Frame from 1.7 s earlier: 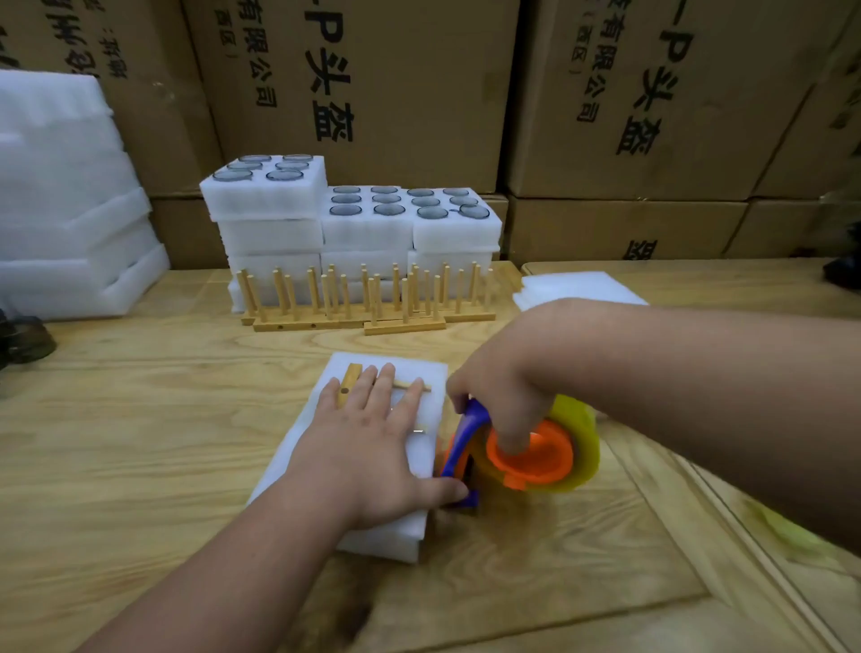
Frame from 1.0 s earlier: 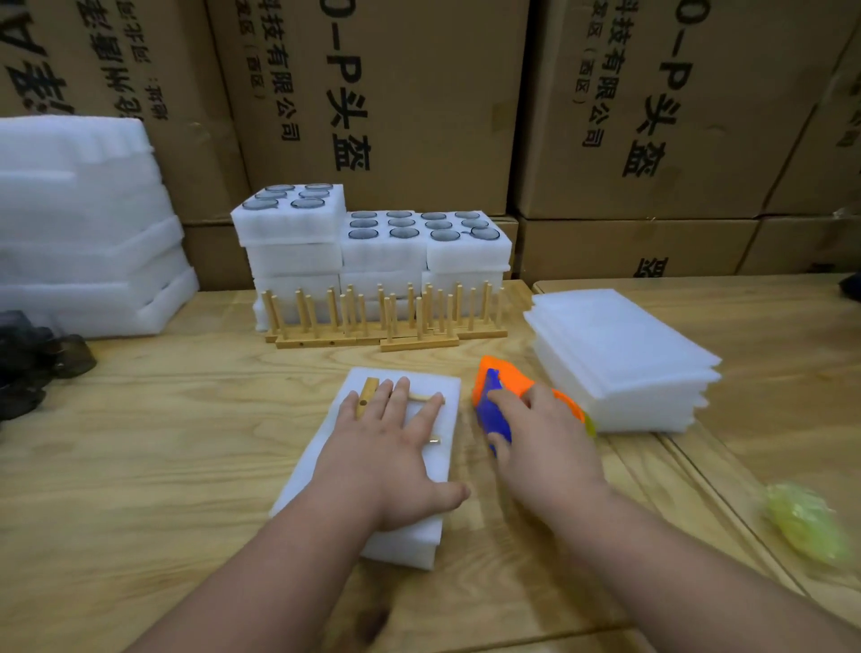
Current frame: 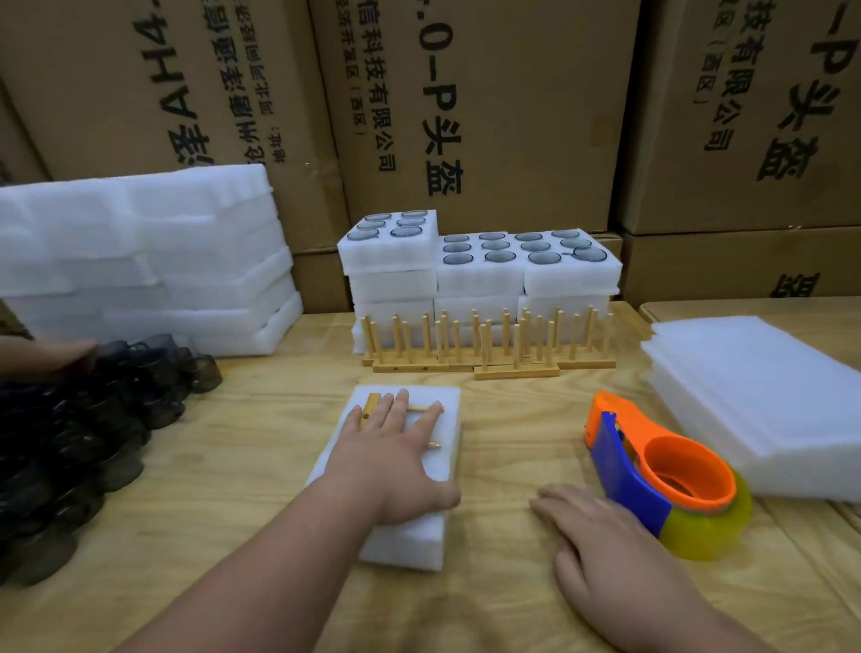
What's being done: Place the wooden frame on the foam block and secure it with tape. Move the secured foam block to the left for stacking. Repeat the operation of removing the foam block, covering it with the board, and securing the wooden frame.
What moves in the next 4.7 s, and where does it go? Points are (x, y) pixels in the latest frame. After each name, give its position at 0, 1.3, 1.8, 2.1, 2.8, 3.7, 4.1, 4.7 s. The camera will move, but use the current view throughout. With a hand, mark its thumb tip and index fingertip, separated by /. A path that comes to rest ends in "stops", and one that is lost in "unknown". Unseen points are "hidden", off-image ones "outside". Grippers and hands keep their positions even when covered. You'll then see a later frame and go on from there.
taped foam block with wooden frame: (393, 471) (295, 354) (303, 343) (308, 337) (319, 321) stops
foam block holding six glass cups: (390, 240) (390, 240) (390, 240) (390, 240) (390, 240) (372, 176) (416, 334) (480, 492)
left hand: (454, 487)/(438, 397) (338, 389)/(315, 351) unknown
right hand: (552, 547)/(518, 489) (458, 454)/(476, 409) unknown

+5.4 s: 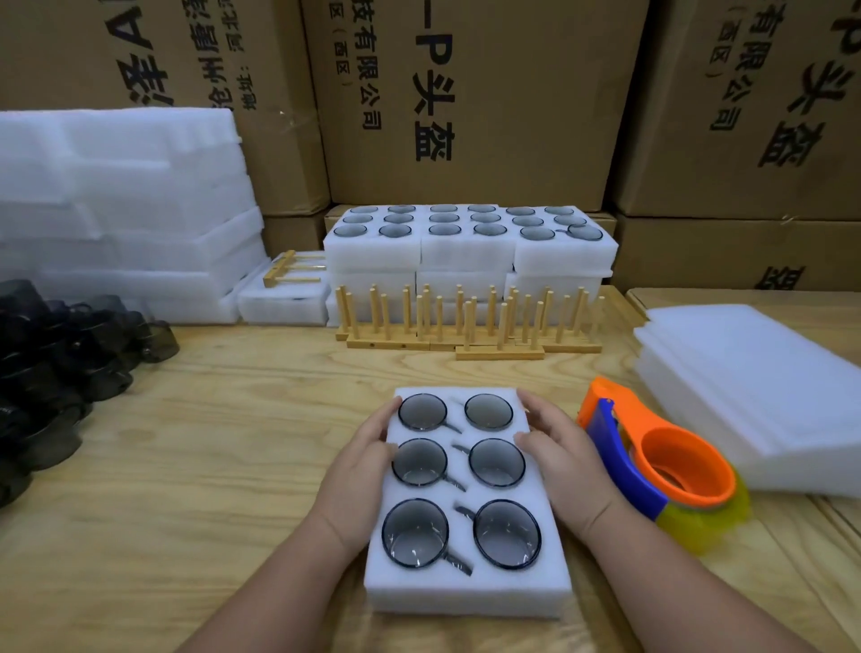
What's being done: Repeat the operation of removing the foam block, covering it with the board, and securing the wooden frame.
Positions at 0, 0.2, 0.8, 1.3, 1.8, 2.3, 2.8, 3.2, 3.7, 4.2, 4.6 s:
foam block holding six glass cups: (464, 495) (467, 499) (478, 521) stops
thin white foam sheet: (760, 370) (760, 370) (760, 370) (760, 370) (767, 372) (764, 341) (719, 244) (511, 420) (480, 463) (477, 471) (475, 476)
left hand: (398, 460)/(403, 398) (384, 457)/(400, 403) (378, 460)/(401, 409) (380, 447)/(400, 412) (384, 444)/(402, 414) (385, 442)/(401, 416) (384, 441)/(402, 414) (382, 443)/(401, 416) (387, 443)/(406, 415) (383, 445)/(403, 427) (384, 453)/(400, 434)
right hand: (510, 438)/(510, 397) (507, 430)/(502, 394) (398, 472)/(411, 412) (575, 358)/(567, 372) (700, 367)/(785, 352) (766, 314)/(816, 277) (755, 199)/(756, 195) (554, 385)/(559, 374) (548, 423)/(527, 425) (562, 437)/(529, 439) (538, 450)/(533, 445)

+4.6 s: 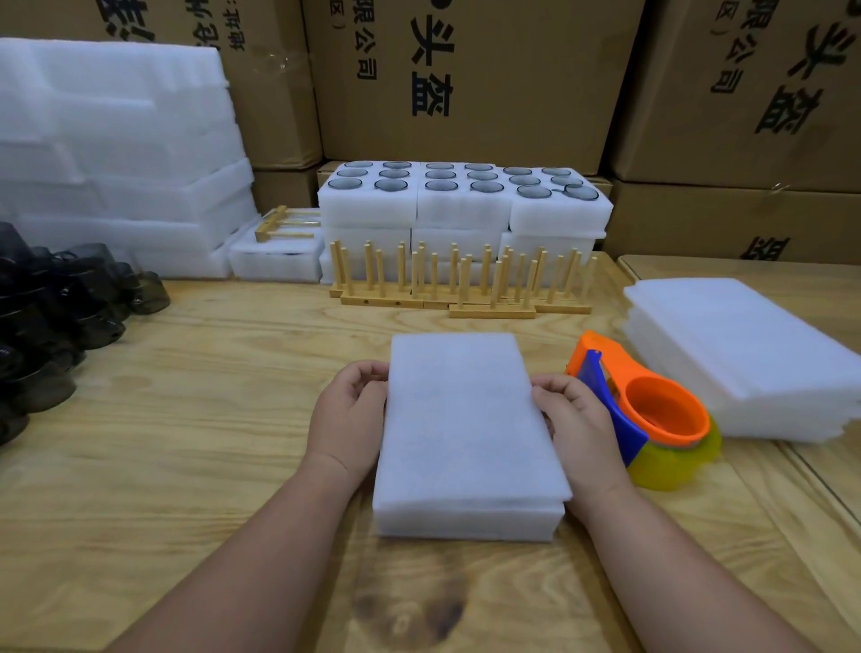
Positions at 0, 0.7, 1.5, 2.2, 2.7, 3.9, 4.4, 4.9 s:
orange and blue tape dispenser: (643, 409) (643, 409) (643, 409) (643, 409) (643, 409) (643, 409) (643, 409) (617, 408)
wooden frame with three pegs: (494, 292) (494, 292) (492, 291) (495, 284) (478, 290) (460, 392) stops
left hand: (380, 395)/(396, 378) (376, 386)/(390, 362) (371, 377)/(381, 355) (369, 377)/(379, 357) (371, 374)/(381, 357) (369, 375)/(381, 355) (345, 373)/(367, 366) (363, 393)/(391, 391)
right hand: (528, 393)/(523, 388) (538, 387)/(525, 374) (521, 257)/(508, 253) (522, 261)/(501, 263) (523, 271)/(512, 268) (538, 371)/(519, 362) (542, 395)/(518, 377) (582, 373)/(611, 374)

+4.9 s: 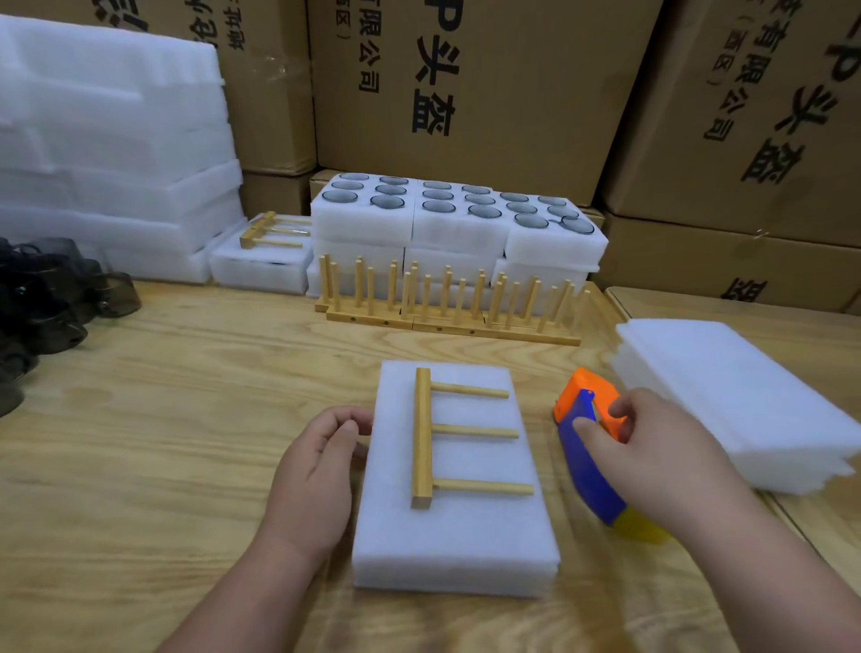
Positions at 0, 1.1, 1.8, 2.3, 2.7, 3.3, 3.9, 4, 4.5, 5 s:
orange and blue tape dispenser: (608, 451) (634, 436) (718, 428) (673, 425) (665, 399) (590, 434) (584, 470) (581, 470) (553, 393) (552, 377)
left hand: (348, 426)/(377, 424) (344, 429)/(378, 429) (410, 429)/(413, 376) (672, 625)/(572, 356) (533, 517)/(505, 362) (494, 442)/(522, 358) (565, 507)/(584, 376) (584, 495)/(595, 407) (498, 399)/(504, 397) (492, 382)/(493, 377)
right hand: (577, 416)/(606, 418) (574, 472)/(624, 488) (751, 459)/(696, 407) (727, 418)/(613, 381) (661, 509)/(612, 419) (592, 511)/(587, 442) (581, 526)/(564, 468) (579, 529)/(561, 469) (553, 469)/(551, 436) (557, 442)/(551, 419)

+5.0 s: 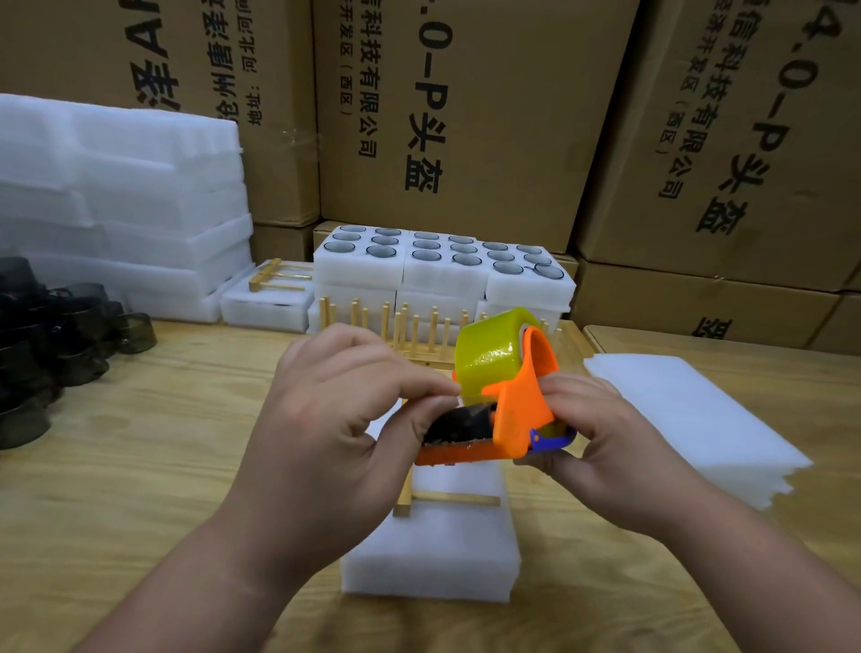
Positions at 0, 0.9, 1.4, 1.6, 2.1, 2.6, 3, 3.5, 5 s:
orange and blue tape dispenser: (495, 393) (551, 375) (541, 366) (533, 364) (503, 349) (514, 357) (542, 401) (533, 443) (576, 458)
left hand: (441, 392)/(446, 391) (296, 364)/(304, 382) (318, 416)/(321, 433) (330, 433)/(330, 448) (344, 457)/(348, 474) (353, 467)/(342, 495) (348, 463)/(350, 471) (496, 442)/(448, 360) (519, 485)/(472, 402)
right hand: (511, 452)/(505, 433) (585, 367)/(566, 336) (527, 275)/(549, 318) (509, 275)/(534, 313) (460, 265)/(488, 288) (472, 279)/(500, 296) (518, 326)/(551, 353) (521, 376)/(555, 410) (586, 470)/(537, 415)

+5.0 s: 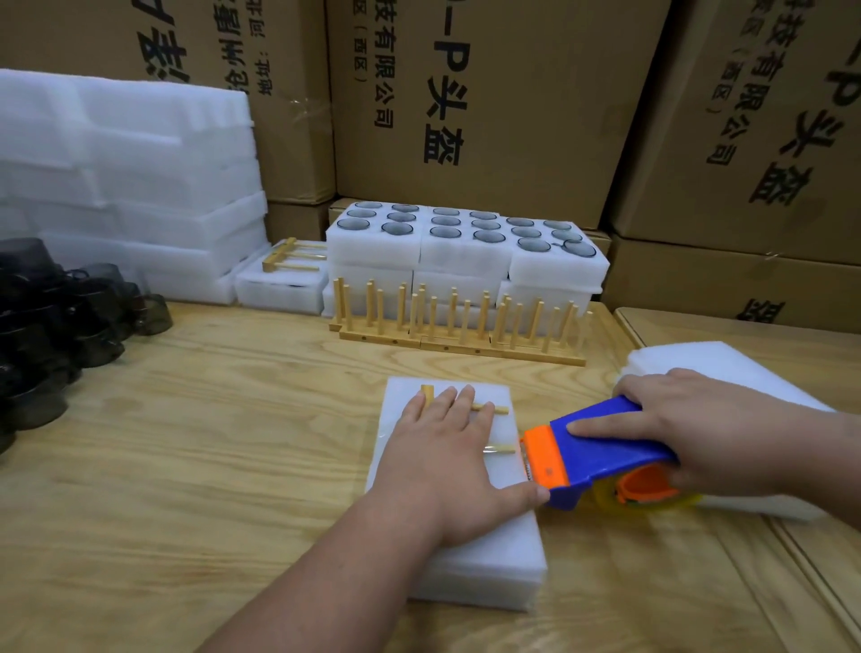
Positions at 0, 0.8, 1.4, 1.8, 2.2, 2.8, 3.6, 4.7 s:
orange and blue tape dispenser: (608, 458) (585, 442) (583, 445) (599, 453) (612, 486) (659, 521) (601, 439) (615, 452)
left hand: (543, 485)/(491, 392) (549, 493)/(498, 401) (550, 496)/(496, 393) (543, 492)/(503, 409) stops
right hand: (619, 471)/(564, 408) (569, 433)/(516, 413) (565, 420)/(547, 396) (596, 434)/(563, 412) (610, 481)/(568, 447) (653, 508)/(608, 443) (580, 480)/(596, 431) (580, 438)/(521, 431)

